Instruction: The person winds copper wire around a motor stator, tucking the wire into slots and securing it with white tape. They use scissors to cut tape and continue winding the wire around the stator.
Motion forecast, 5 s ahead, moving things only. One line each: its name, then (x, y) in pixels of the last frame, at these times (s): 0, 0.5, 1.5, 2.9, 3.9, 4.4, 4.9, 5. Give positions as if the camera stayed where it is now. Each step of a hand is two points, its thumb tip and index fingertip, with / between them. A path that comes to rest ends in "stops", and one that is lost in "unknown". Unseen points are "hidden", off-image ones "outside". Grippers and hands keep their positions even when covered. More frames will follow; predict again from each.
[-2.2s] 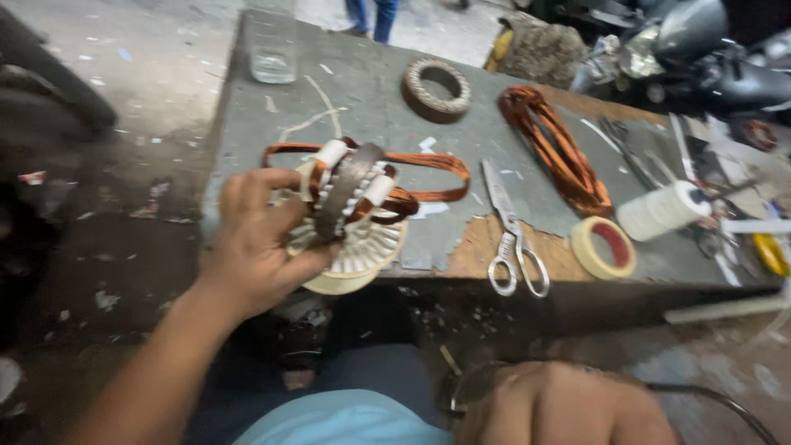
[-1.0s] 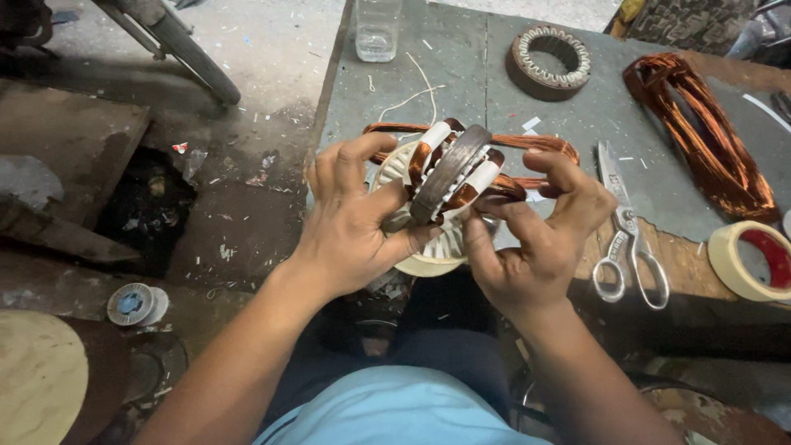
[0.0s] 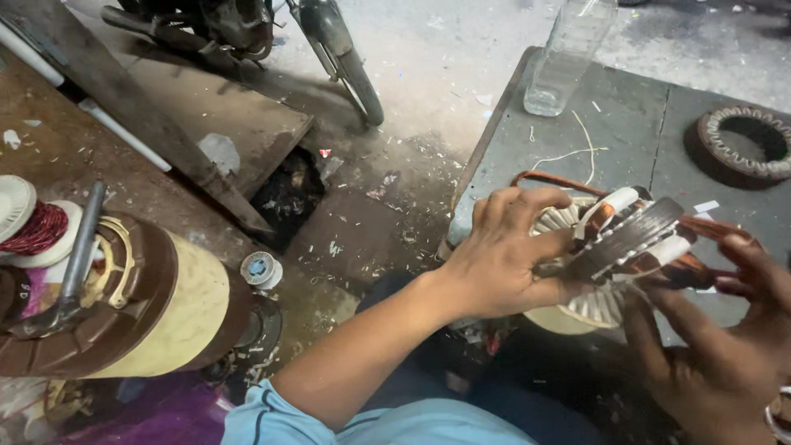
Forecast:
motor stator with copper windings: (627, 240) (625, 247) (625, 250) (580, 236) stops
left hand: (580, 298)/(585, 246) (575, 304)/(583, 242) (540, 285)/(571, 245) (570, 232)/(574, 213) (575, 231)/(588, 216) (587, 228)/(603, 214) (578, 222)/(591, 209) (575, 226)/(582, 208)
right hand: (628, 296)/(645, 284) (611, 309)/(628, 294) (632, 329)/(659, 289) (626, 266)/(641, 246) (625, 267)/(641, 244) (627, 263)/(644, 246) (629, 267)/(645, 257) (630, 270)/(646, 263)

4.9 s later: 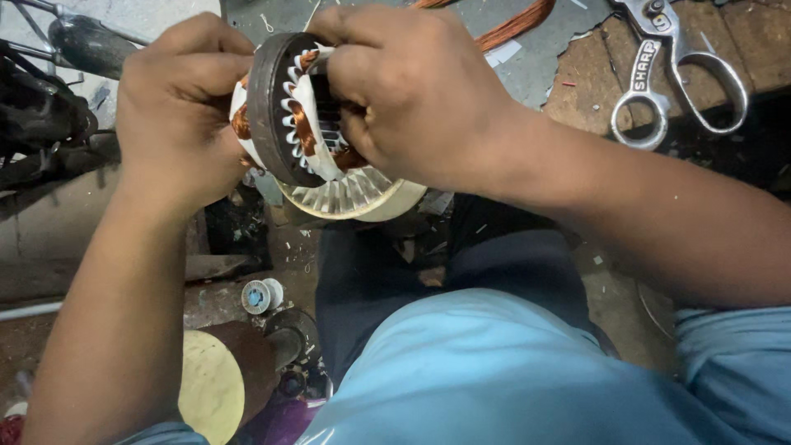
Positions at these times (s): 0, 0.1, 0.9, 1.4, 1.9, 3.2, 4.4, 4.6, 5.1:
motor stator with copper windings: (287, 111) (289, 112) (285, 103) (283, 89) (287, 88) (298, 75) (308, 45) (306, 48) (262, 60)
left hand: (284, 102)/(273, 78) (290, 106)/(272, 83) (281, 94)/(266, 77) (295, 61)/(261, 42) (313, 62)/(299, 35) (305, 50)/(295, 24) (308, 40)/(311, 28) (290, 35)/(301, 24) (296, 206)/(289, 174)
right hand: (352, 104)/(341, 83) (351, 108)/(344, 89) (367, 96)/(350, 81) (359, 90)/(359, 79) (339, 68)/(336, 24) (344, 49)/(337, 17) (347, 102)/(346, 89) outside (499, 66)/(492, 26)

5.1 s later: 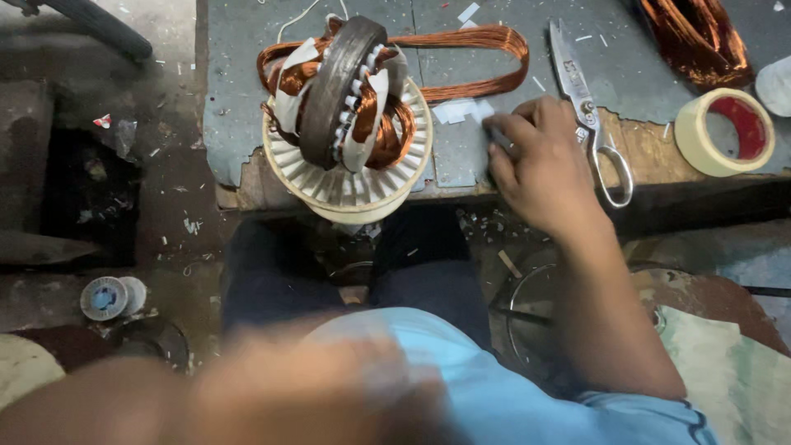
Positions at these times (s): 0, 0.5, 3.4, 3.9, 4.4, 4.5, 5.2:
left hand: (367, 241)/(363, 208) (491, 315)/(499, 283) unknown
right hand: (490, 155)/(493, 123) (515, 179)/(521, 168) (423, 103)/(426, 94) unknown

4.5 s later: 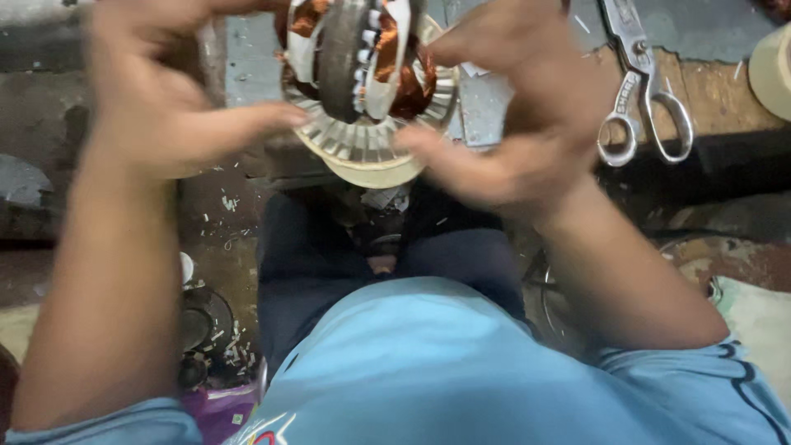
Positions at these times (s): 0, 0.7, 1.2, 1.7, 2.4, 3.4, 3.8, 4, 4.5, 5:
motor stator with copper windings: (352, 54) (340, 34) (335, 27) (339, 62) (336, 62) (286, 95) (286, 95) (286, 95) (345, 55) (374, 58)
left hand: (294, 105)/(266, 24) (349, 124)/(325, 53) (339, 101)/(295, 98) (262, 111)/(307, 89) (284, 97)/(267, 52) (127, 17)/outside (333, 50)/outside (283, 44)/outside (311, 96)/(328, 94) (310, 92)/(332, 61)
right hand: (415, 106)/(454, 63) (344, 100)/(367, 62) (350, 90)/(385, 68) (421, 104)/(388, 34) (403, 72)/(375, 9) (377, 23)/outside outside outside (390, 84)/(387, 11) (413, 39)/(397, 12)

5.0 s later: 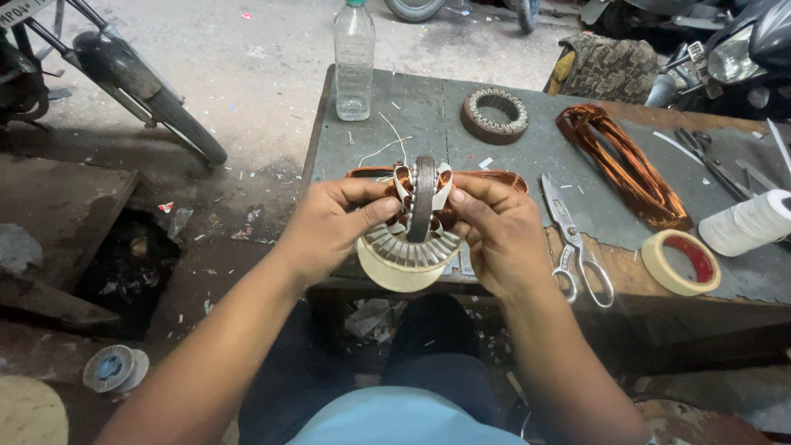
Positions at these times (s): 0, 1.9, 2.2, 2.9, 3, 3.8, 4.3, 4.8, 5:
motor stator with copper windings: (423, 198) (412, 180) (403, 183) (404, 192) (408, 188) (422, 185) (405, 184) stops
left hand: (394, 207)/(405, 194) (410, 143)/(418, 143) unknown

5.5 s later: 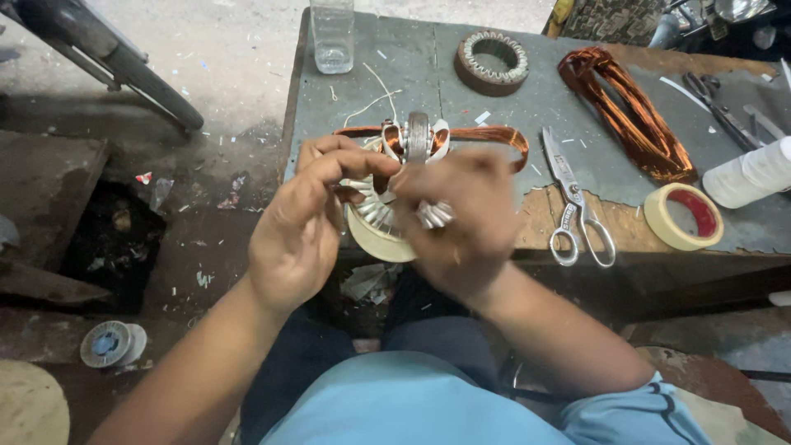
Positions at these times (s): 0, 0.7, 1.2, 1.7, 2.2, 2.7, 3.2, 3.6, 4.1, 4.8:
left hand: (337, 198)/(386, 180) (349, 203)/(390, 181) (341, 198)/(390, 177) (379, 196)/(382, 171) (374, 196)/(376, 179) (372, 189)/(371, 176) (363, 162)/(365, 144) (368, 150)/(359, 112) (373, 131)/(360, 92) (378, 123)/(373, 122)
right hand: (405, 178)/(413, 182) (398, 186)/(411, 185) (397, 188)/(404, 186) (388, 189)/(401, 187) (376, 190)/(381, 168) (380, 184)/(387, 169) (414, 163)/(414, 155) (399, 187)/(381, 165) (388, 191)/(383, 158) (383, 191)/(388, 152)

